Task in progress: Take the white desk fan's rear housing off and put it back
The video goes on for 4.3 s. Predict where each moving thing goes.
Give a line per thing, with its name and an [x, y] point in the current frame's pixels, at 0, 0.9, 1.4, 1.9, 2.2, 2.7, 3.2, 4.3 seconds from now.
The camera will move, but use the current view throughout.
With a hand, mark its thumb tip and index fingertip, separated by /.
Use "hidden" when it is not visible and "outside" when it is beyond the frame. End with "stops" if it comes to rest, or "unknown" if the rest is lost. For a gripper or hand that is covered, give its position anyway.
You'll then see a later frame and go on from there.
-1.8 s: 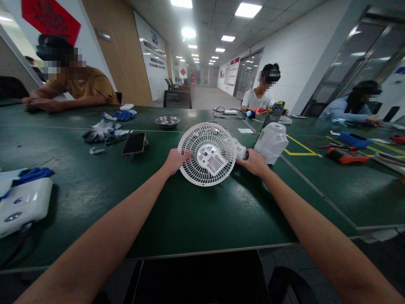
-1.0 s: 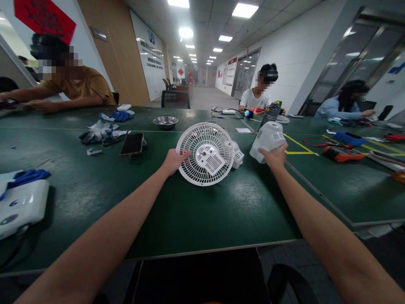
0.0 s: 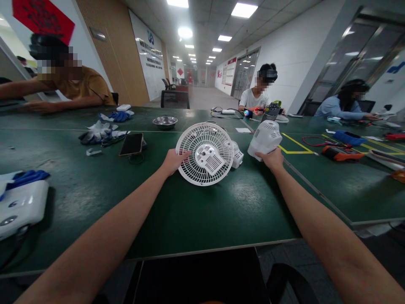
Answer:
white fan grille with motor: [204, 155] [205, 155] [205, 154] [205, 153] [205, 152] [207, 154] [203, 167] [203, 169]
white vented rear housing: [237, 155] [237, 155] [237, 155] [237, 155] [237, 155] [237, 155] [237, 155] [231, 149]
left hand: [191, 153]/[189, 153] [190, 153]/[190, 153] [191, 153]/[190, 153] [191, 152]/[190, 152] [184, 144]/[188, 153] [171, 138]/[188, 152] [185, 149]/[189, 152] [188, 150]/[185, 154]
right hand: [255, 154]/[270, 149] [252, 142]/[255, 140] [223, 154]/[222, 164] [220, 156]/[211, 164] [220, 154]/[214, 159] [224, 156]/[231, 155] [219, 170]/[226, 160] [239, 147]/[241, 146]

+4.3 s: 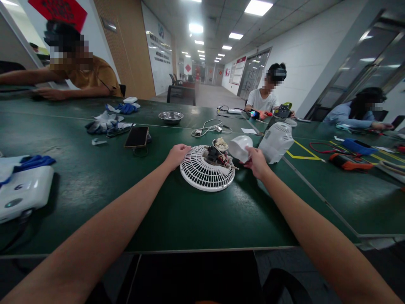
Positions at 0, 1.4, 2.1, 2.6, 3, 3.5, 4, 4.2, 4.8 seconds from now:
white vented rear housing: [240, 149] [220, 152] [218, 150] [218, 150] [219, 151] [219, 151] [219, 151] [219, 151] [223, 152]
left hand: [194, 147]/[191, 151] [209, 163]/[209, 150] stops
right hand: [246, 148]/[248, 147] [224, 167]/[229, 143] stops

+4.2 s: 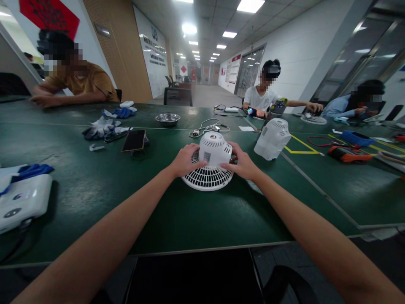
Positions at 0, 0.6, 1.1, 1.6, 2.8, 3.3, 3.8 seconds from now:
left hand: [208, 162]/[205, 148] [206, 163]/[205, 151] [206, 162]/[203, 151] [206, 162]/[205, 150] [206, 167]/[209, 150] [207, 167]/[207, 138] [212, 172]/[209, 132]

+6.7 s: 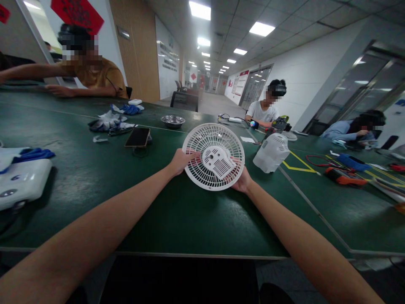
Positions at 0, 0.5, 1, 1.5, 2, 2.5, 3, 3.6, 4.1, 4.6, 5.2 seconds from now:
white vented rear housing: [236, 154] [246, 153] [242, 160] [242, 160] hidden hidden hidden hidden hidden hidden hidden
stack of white plastic housings: [271, 153] [271, 153] [274, 153] [271, 149] [252, 146] [263, 148] [262, 148] [280, 149] stops
right hand: [229, 157]/[223, 158] [240, 162]/[247, 147] [270, 152]/[289, 142] [261, 158]/[278, 155] [242, 156]/[257, 151] [258, 156]/[272, 152] [253, 158]/[266, 154] [268, 158]/[285, 158] [277, 150]/[295, 149] stops

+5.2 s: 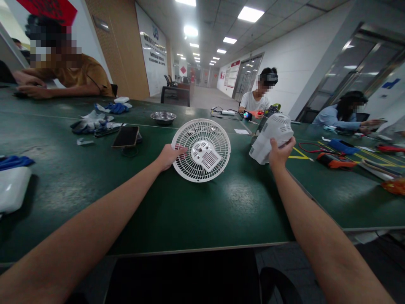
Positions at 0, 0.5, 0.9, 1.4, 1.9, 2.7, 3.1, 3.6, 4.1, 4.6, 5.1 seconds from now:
white vented rear housing: hidden [280, 128] [281, 127] [249, 130] [233, 155] [233, 155] [233, 155] [233, 155] [233, 151] [233, 149] [228, 144]
right hand: [273, 139]/[289, 135] [274, 138]/[290, 134] [274, 138]/[289, 134] [248, 142]/[264, 131] [227, 162]/[236, 156] [256, 151]/[272, 147] [258, 151]/[274, 147] [264, 147]/[287, 141] [224, 158]/[231, 143] [228, 158]/[237, 143] [222, 151]/[220, 157]

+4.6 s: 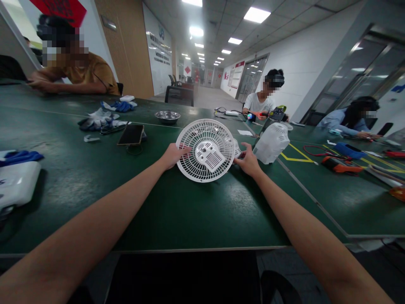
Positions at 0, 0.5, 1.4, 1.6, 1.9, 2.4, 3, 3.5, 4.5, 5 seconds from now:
white fan grille with motor: [206, 151] [205, 151] [212, 144] [205, 157] [202, 164] stops
left hand: [192, 149]/[190, 148] [192, 149]/[190, 149] [177, 132]/[190, 147] [180, 134]/[191, 147] [189, 146]/[190, 148] stops
right hand: [232, 158]/[241, 144] [226, 151]/[224, 157] [229, 148]/[233, 145] [221, 159]/[229, 151] [217, 167]/[223, 154] [236, 155]/[241, 144] [232, 160]/[241, 146] stops

